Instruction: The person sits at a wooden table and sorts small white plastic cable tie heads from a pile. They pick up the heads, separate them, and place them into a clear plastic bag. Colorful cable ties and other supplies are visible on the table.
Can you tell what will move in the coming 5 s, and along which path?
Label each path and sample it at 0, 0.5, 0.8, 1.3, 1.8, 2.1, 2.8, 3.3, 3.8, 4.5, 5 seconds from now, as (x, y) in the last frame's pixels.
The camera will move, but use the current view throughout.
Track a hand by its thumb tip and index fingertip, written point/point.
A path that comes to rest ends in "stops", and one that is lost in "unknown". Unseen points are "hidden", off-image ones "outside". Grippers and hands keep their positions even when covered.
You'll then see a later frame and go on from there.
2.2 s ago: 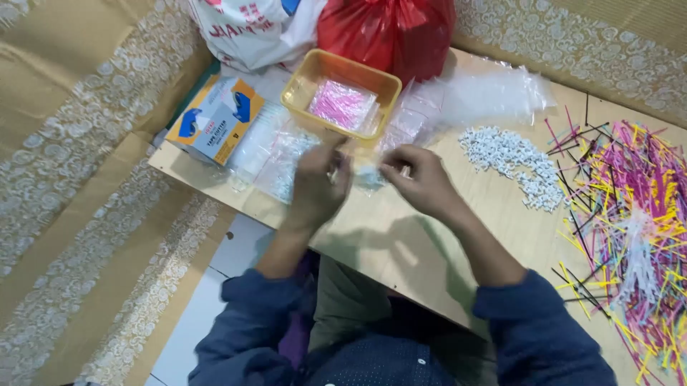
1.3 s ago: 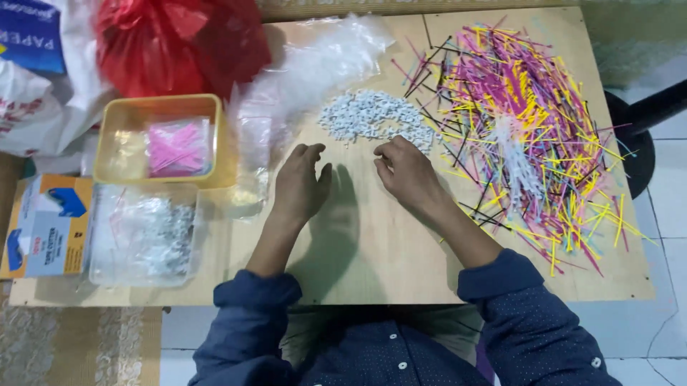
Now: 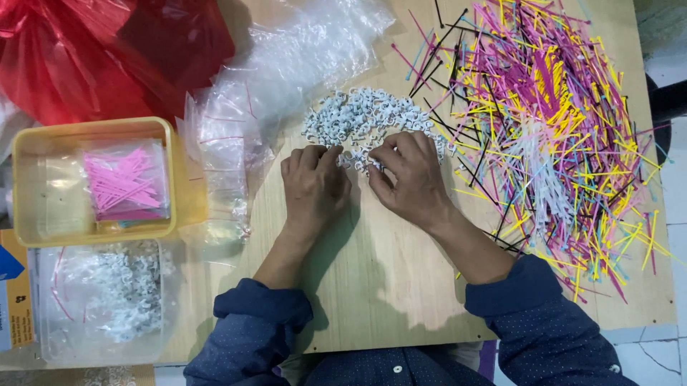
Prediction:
left hand: (341, 173)/(341, 150) (332, 174)/(335, 156) (328, 173)/(335, 161) (328, 178)/(334, 173) (337, 195)/(333, 181) (333, 188)/(326, 181) (334, 190)/(328, 186) (345, 205)/(341, 185) (342, 203)/(349, 191) (340, 201)/(346, 195) (329, 207)/(335, 199)
right hand: (369, 164)/(371, 157) (359, 174)/(363, 169) (359, 172)/(361, 166) (357, 173)/(359, 172) (358, 184)/(354, 176) (354, 185)/(353, 174) (366, 178)/(358, 173) (357, 196)/(354, 185) (366, 193)/(361, 191) (367, 208)/(363, 205) (359, 206)/(353, 205)

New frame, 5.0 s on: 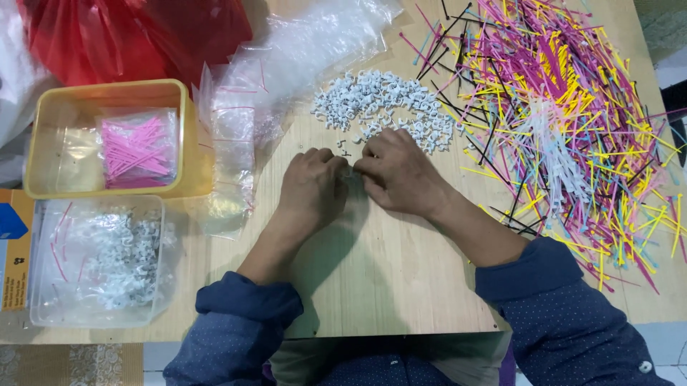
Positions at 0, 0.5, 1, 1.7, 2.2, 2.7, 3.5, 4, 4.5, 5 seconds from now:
left hand: (336, 180)/(343, 173) (331, 157)/(334, 152) (325, 149)/(331, 136) (350, 170)/(359, 169) (345, 174)/(356, 173) (341, 164)/(348, 170) (352, 169)/(357, 166) (344, 156)/(354, 133) (350, 146)/(354, 145) (340, 148)/(344, 145)
right hand: (366, 174)/(361, 174) (374, 148)/(363, 143) (375, 151)/(359, 149) (396, 148)/(389, 138) (392, 146)/(388, 142) (382, 166)/(379, 168) (378, 147)/(381, 126) (375, 143)/(376, 130) (377, 133)/(377, 128) (373, 137)/(368, 133)

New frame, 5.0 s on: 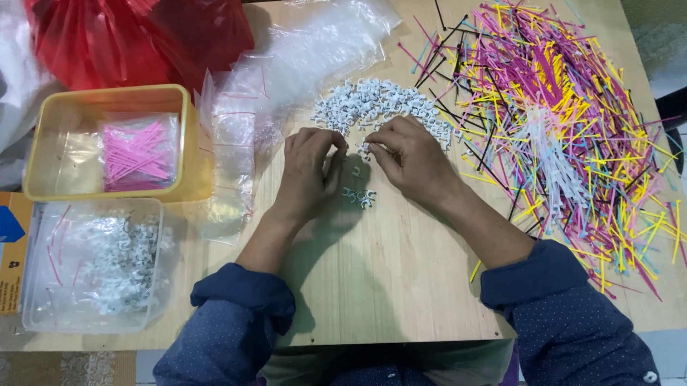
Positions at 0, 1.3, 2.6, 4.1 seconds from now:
left hand: (338, 155)/(343, 152) (345, 149)/(347, 152) (347, 182)/(354, 184) (342, 149)/(326, 139)
right hand: (371, 143)/(366, 141) (366, 152)/(366, 150) (375, 177)/(372, 175) (396, 157)/(394, 151)

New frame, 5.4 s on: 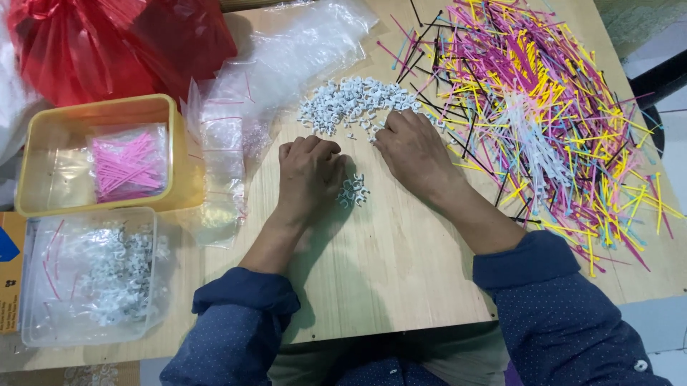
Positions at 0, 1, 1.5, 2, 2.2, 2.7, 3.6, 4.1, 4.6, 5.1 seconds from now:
left hand: (341, 159)/(337, 152) (322, 154)/(332, 151) (331, 158)/(341, 153) (332, 155)/(340, 150) (323, 152)/(330, 144) (322, 180)/(331, 168) (359, 114)/(357, 116) (361, 105)/(358, 108) (334, 148)/(338, 137) (323, 193)/(323, 180)
right hand: (378, 141)/(382, 142) (378, 129)/(378, 124) (379, 124)/(370, 120) (372, 132)/(376, 129) (367, 126)/(370, 121) (345, 169)/(343, 167) (384, 119)/(379, 120) (384, 115)/(380, 122) (375, 119)/(370, 117) (371, 125)/(370, 127)

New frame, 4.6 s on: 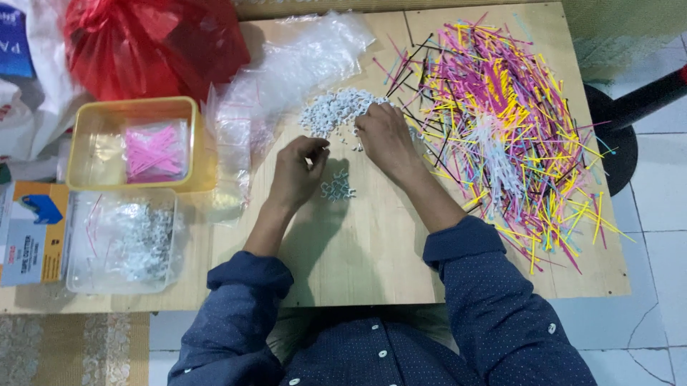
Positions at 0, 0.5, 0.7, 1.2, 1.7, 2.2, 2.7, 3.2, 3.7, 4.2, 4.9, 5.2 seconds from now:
small clear zip bag: (229, 197) (229, 197) (229, 197) (229, 197) (229, 197) (229, 197) (229, 197) (219, 203) (248, 187) (280, 165) (321, 157) (322, 151)
left hand: (323, 152)/(327, 143) (311, 189)/(312, 178) (324, 211)/(314, 183) (329, 206)/(327, 184) (325, 210)/(318, 180) (311, 192)/(301, 165) (243, 219)/(216, 206) (218, 220)/(215, 215) (240, 203)/(240, 195) (269, 186)/(274, 176) (328, 175)/(322, 120) (338, 163)/(325, 127)
right hand: (360, 129)/(357, 127) (358, 134)/(356, 135) (344, 159)/(346, 160) (344, 199)/(332, 175) (352, 199)/(346, 175) (355, 193)/(346, 174) (291, 209)/(281, 196) (228, 213)/(225, 206) (266, 174)/(266, 160) (295, 154)/(292, 157) (331, 142)/(328, 141) (333, 140)/(332, 141)

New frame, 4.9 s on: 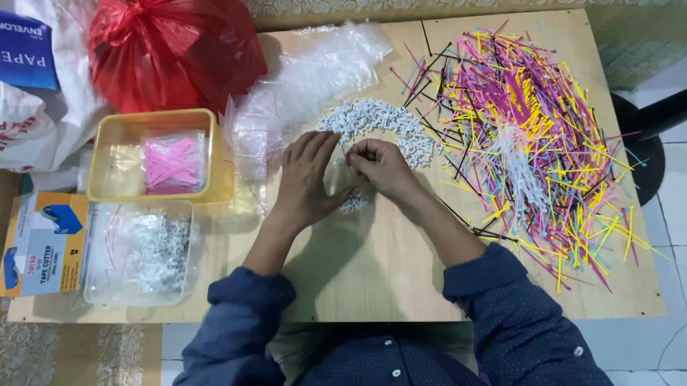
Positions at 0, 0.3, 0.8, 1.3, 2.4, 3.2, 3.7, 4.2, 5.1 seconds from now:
left hand: (345, 191)/(340, 136) (354, 178)/(342, 143) (351, 179)/(340, 143) (351, 184)/(340, 144) (356, 185)/(350, 148) (344, 172)/(342, 172) (341, 176)/(340, 178) (345, 180)/(342, 162) (353, 180)/(344, 151)
right hand: (348, 158)/(346, 156) (350, 156)/(349, 157) (348, 148)/(346, 155) (345, 160)/(339, 154) (354, 170)/(347, 153) (346, 170)/(346, 152) (353, 155)/(354, 149) (346, 166)/(344, 161) (349, 162)/(351, 153)

